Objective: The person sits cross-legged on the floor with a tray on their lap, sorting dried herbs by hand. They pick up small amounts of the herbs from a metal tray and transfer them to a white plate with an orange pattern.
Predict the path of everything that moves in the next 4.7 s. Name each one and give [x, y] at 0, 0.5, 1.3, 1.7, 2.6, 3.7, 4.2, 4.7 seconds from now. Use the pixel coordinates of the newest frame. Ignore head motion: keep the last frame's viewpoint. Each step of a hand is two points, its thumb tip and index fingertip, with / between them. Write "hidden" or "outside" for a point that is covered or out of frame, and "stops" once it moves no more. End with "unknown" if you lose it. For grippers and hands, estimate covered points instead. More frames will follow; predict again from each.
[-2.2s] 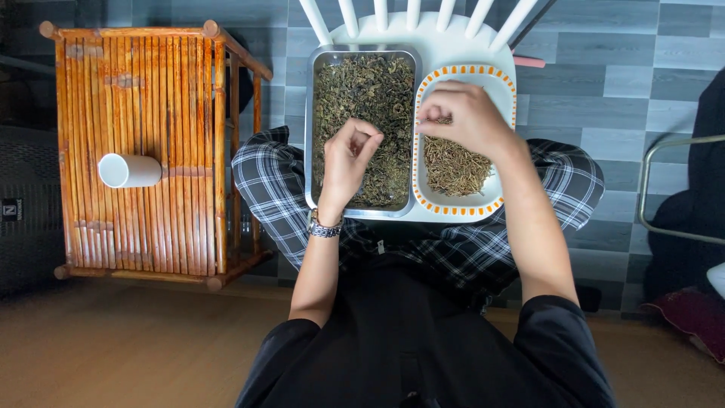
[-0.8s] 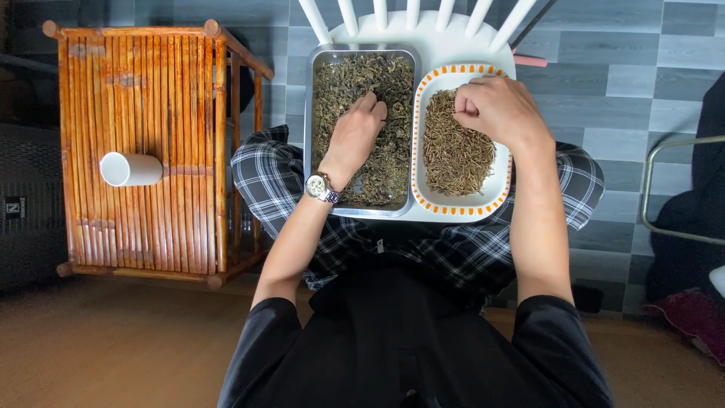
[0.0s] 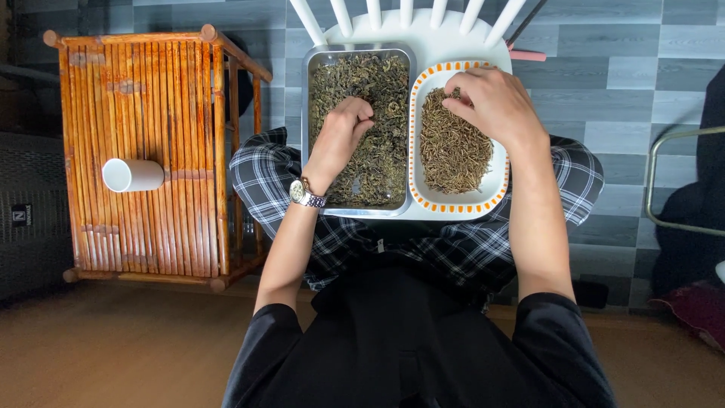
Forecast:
dried herb stem: [373, 118] [449, 145] hidden hidden hidden hidden hidden hidden
dried herb stem: hidden hidden hidden hidden hidden [374, 144] [384, 133] [378, 135]
left hand: [371, 124]/[371, 121] [449, 147]/[444, 155] [376, 158]/[359, 120] [351, 123]/[352, 109] [375, 150]/[362, 142] [358, 144]/[353, 148] [368, 145]/[364, 148] [384, 139]/[379, 141]
right hand: [446, 104]/[451, 96] [444, 96]/[448, 92] [436, 101]/[441, 96] [436, 102]/[440, 96] [380, 143]/[384, 139] [378, 143]/[385, 142] [389, 133]/[389, 133] [382, 132]/[385, 138]

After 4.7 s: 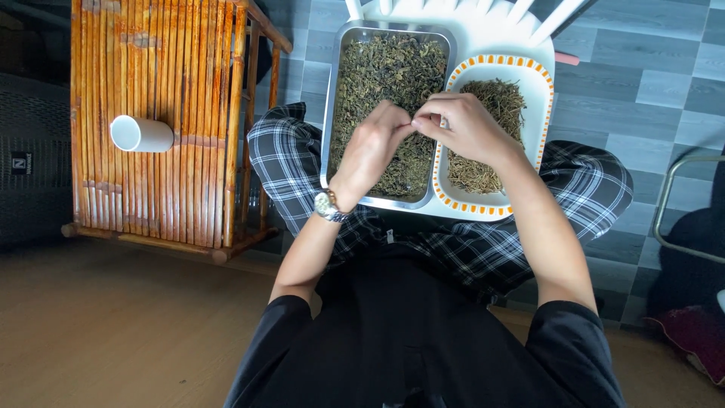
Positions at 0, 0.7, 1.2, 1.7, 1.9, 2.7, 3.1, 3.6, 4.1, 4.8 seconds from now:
dried herb stem: [411, 124] [475, 83] hidden hidden hidden hidden hidden hidden hidden hidden
left hand: [418, 128]/[411, 129] [397, 131]/[401, 114] [395, 127]/[392, 124] [407, 131]/[399, 132] [411, 136]/[404, 134] [392, 141]/[390, 136] [389, 140]/[390, 138] [395, 136]/[389, 137] [394, 141]/[391, 140] [388, 131]/[385, 133]
right hand: [416, 121]/[417, 127] [477, 81]/[477, 91] [466, 84]/[466, 90] [424, 121]/[426, 119] [412, 130]/[418, 128] [478, 116]/[480, 101] [471, 113]/[478, 103] [469, 112]/[478, 103] [468, 113]/[476, 102] [461, 117]/[469, 106]

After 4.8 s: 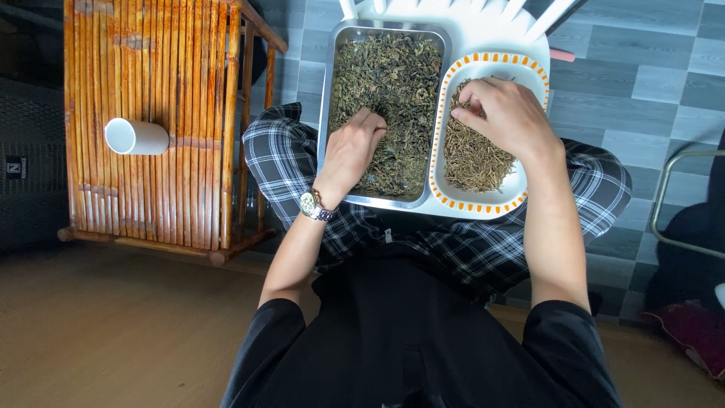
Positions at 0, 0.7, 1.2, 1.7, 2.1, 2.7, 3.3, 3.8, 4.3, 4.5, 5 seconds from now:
dried herb stem: hidden hidden hidden [416, 142] [418, 140] [471, 102] hidden hidden hidden hidden hidden
left hand: [384, 131]/[380, 133] [387, 139]/[383, 134] [386, 139]/[386, 140] [411, 145]/[413, 144] [420, 145]/[414, 144] [418, 170]/[416, 114] [378, 115]/[387, 105] [378, 114]/[378, 109] [396, 139]/[395, 134] [397, 138]/[393, 134] [369, 112]/[366, 119]
right hand: [456, 116]/[464, 105] [457, 113]/[466, 102] [459, 114]/[465, 104] [421, 141]/[426, 140] [422, 141]/[425, 142] [476, 109]/[479, 106] [472, 108]/[482, 115] [477, 113]/[485, 118] [474, 109]/[481, 115] stops

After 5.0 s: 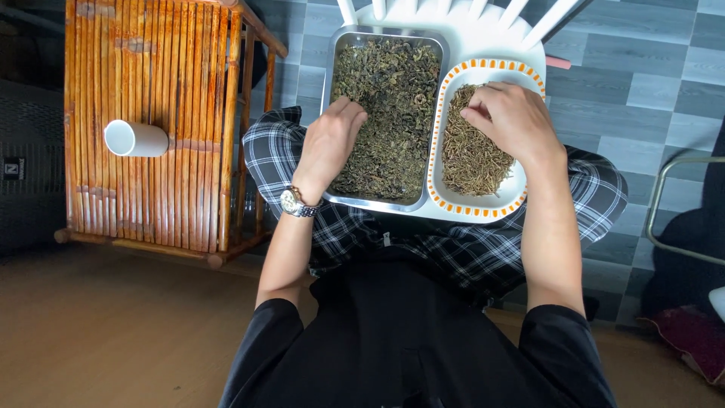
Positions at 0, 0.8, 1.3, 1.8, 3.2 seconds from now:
left hand: [368, 116]/[365, 122] [374, 156]/[373, 144] [374, 150]/[369, 152] [382, 153]/[378, 157] [338, 135]/[338, 132]
right hand: [468, 111]/[478, 116] [462, 109]/[471, 111] [462, 115]/[469, 113] [423, 139]/[426, 138] [490, 128]/[488, 130]

